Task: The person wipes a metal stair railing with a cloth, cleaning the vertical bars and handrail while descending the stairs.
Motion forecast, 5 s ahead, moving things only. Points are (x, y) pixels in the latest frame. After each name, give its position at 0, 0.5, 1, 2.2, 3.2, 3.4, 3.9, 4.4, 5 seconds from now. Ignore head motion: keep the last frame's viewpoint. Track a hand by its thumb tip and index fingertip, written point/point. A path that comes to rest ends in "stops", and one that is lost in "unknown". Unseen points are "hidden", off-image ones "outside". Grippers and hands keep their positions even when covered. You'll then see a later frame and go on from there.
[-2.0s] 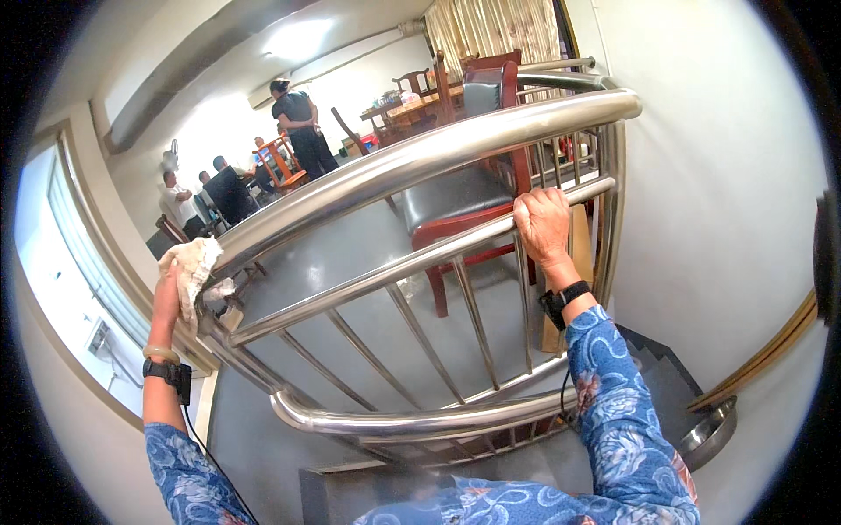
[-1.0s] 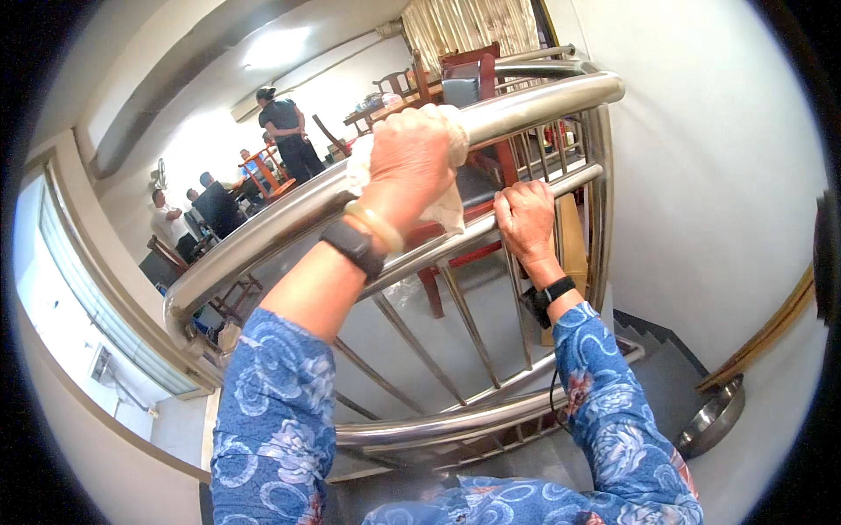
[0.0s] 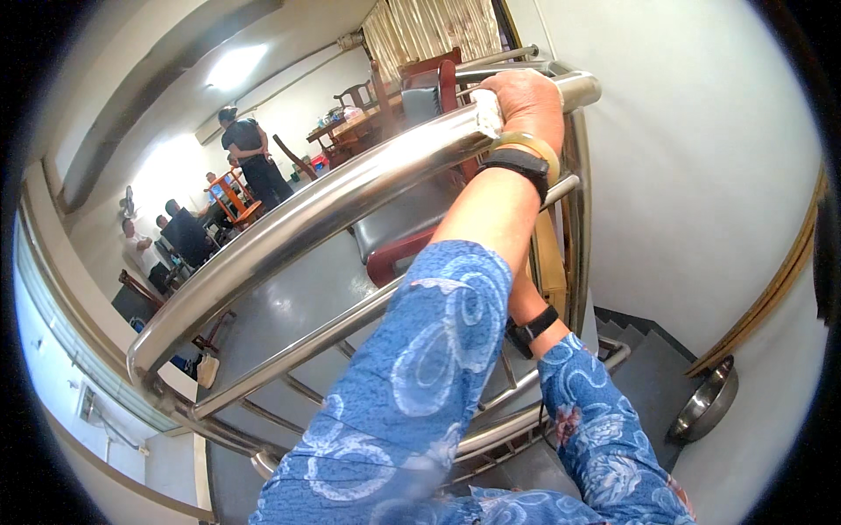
beige cleaning cloth: (488, 114) (510, 101) (575, 73) (485, 143) (350, 244) (298, 282) (201, 355) (193, 376) (185, 402)
left hand: (525, 104)/(521, 94) (554, 93)/(544, 86) (553, 90)/(548, 75) (500, 119)/(491, 111) (352, 217)/(349, 182) (298, 258)/(299, 214) (189, 339)/(181, 281) (180, 358)/(156, 315) (163, 408)/(168, 397)
right hand: (460, 232)/(471, 198) (452, 241)/(483, 194) (450, 247)/(462, 244) (458, 224)/(467, 225) (480, 221)/(483, 219) (481, 219)/(485, 217) (486, 219)/(489, 214) (485, 225)/(498, 230) (489, 207)/(509, 210)

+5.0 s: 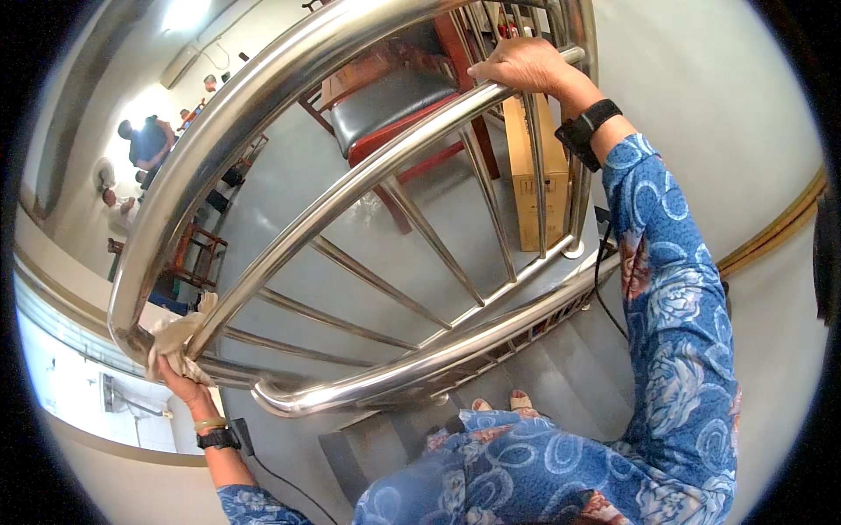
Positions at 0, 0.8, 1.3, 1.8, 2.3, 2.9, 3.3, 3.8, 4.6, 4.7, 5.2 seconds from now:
beige cleaning cloth: (180, 344) (257, 391) (301, 418) (271, 426) (264, 425) (254, 402) (261, 396) (242, 417) (239, 419) (230, 411) (230, 373)
left hand: (160, 358)/(163, 345) (251, 378)/(263, 369) (296, 391)/(304, 383) (246, 416)/(257, 389) (236, 420)/(249, 394) (247, 389)/(236, 365) (232, 386)/(230, 370) (224, 418)/(227, 398) (225, 425)/(223, 402) (214, 425)/(212, 399) (211, 373)/(204, 364)
right hand: (475, 79)/(497, 85) (540, 53)/(536, 48) (570, 40)/(567, 44) (581, 33)/(583, 41) (581, 31)/(579, 33) (573, 36)/(579, 46) (580, 34)/(583, 44) stops

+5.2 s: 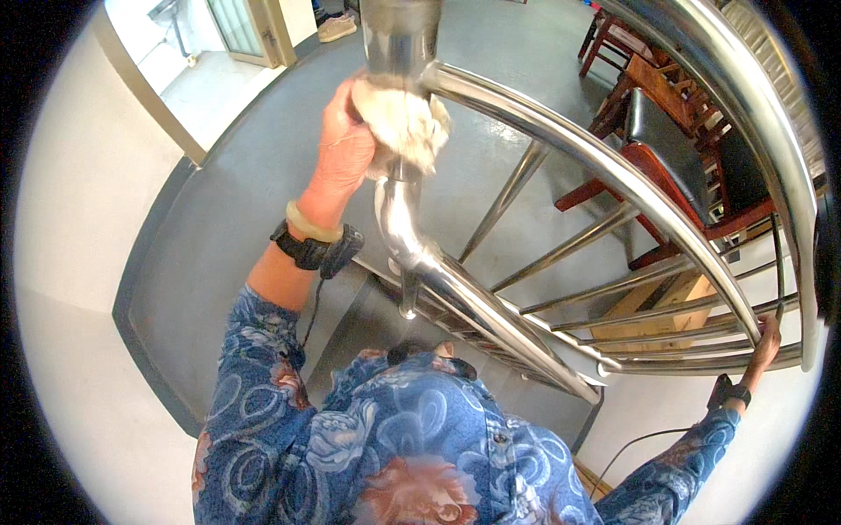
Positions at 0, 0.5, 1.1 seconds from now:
beige cleaning cloth: (402, 122) (397, 129) (408, 181)
left hand: (385, 94)/(387, 76) (411, 122)/(390, 75) (417, 174)/(414, 160)

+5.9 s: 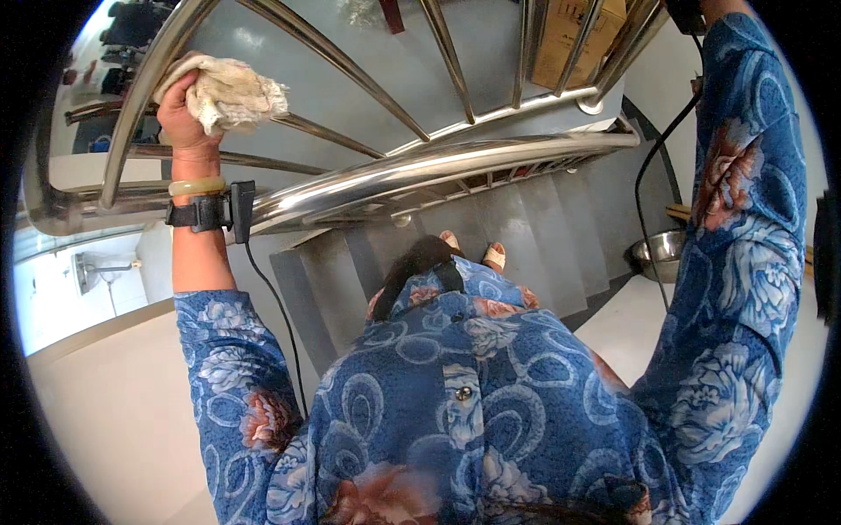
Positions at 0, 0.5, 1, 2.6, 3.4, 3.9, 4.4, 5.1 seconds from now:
beige cleaning cloth: (230, 93) (262, 97) (336, 129) (400, 115) (419, 117) outside (445, 33) (436, 45)
left hand: (183, 83)/(193, 65) (223, 80)/(234, 67) (325, 113)/(329, 103) (406, 83)/(403, 84) (412, 94)/(428, 77) outside outside (433, 9)/(437, 15)

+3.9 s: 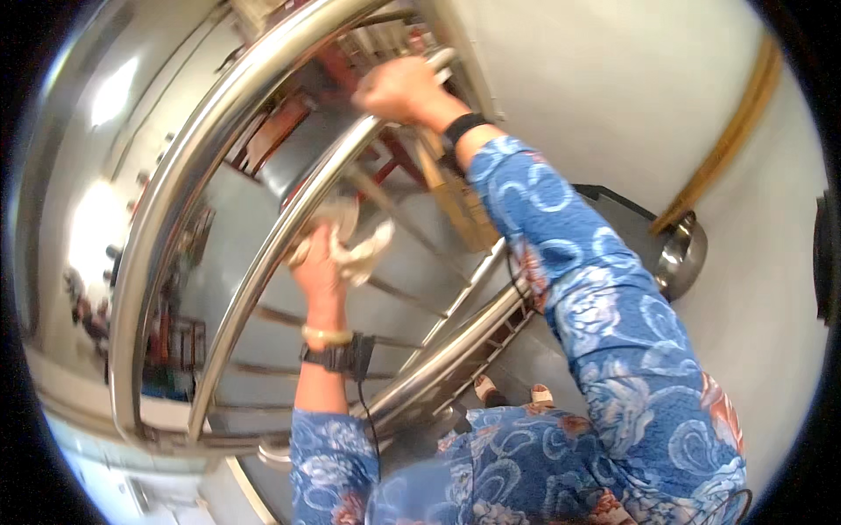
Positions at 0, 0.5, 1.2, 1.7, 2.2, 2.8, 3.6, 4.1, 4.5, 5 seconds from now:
beige cleaning cloth: (347, 244) (377, 272) (381, 277) (345, 264) (390, 284) (415, 281) (293, 400) (287, 411) (210, 410) (290, 268)
left hand: (327, 222)/(321, 216) (355, 238)/(361, 242) (364, 254)/(370, 255) (358, 263)/(365, 258) (374, 262)/(380, 262) (403, 267)/(396, 265) (225, 440)/(257, 370) (241, 425)/(246, 392) (226, 383)/(198, 379) (371, 201)/(299, 195)
right hand: (363, 97)/(378, 99) (365, 89)/(376, 97) (348, 91)/(359, 94) (350, 95)/(355, 95) (361, 96)/(369, 94) (379, 91)/(393, 92) (412, 68)/(405, 67) stops

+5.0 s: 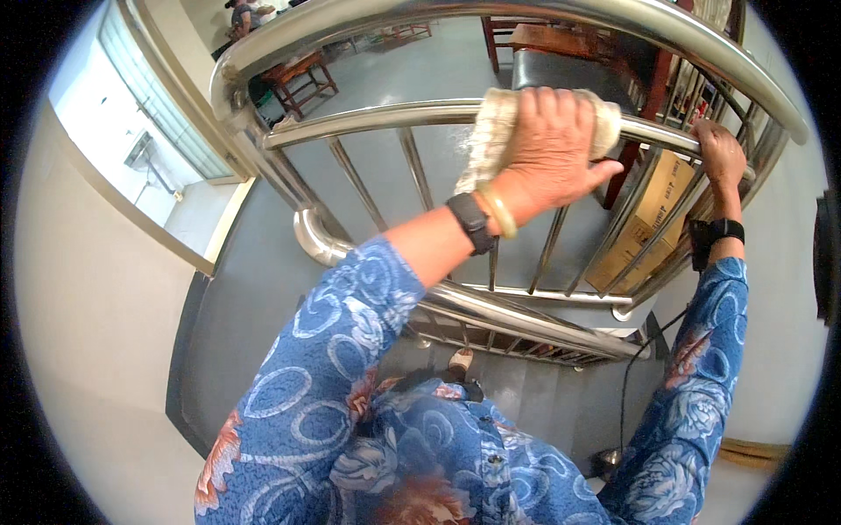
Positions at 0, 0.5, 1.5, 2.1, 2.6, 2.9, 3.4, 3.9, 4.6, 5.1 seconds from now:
beige cleaning cloth: (506, 131) (616, 137) (657, 153) (715, 173) (708, 171) (699, 259) (716, 252) (754, 120) (593, 94) (768, 119)
left hand: (610, 168)/(575, 103) (675, 191)/(679, 131) (510, 132)/(472, 112) (505, 124)/(468, 108) (504, 123)/(466, 106) (506, 121)/(470, 106) (504, 117)/(467, 102) (508, 122)/(471, 105) (511, 120)/(477, 101) (522, 119)/(480, 104)
right hand: (701, 133)/(699, 128) (694, 127)/(696, 133) (591, 123)/(604, 118) (710, 136)/(707, 141) (739, 166)/(727, 159) (701, 251)/(700, 238) (713, 220)/(719, 223) (723, 85)/(731, 87) (578, 69)/(597, 42) unknown

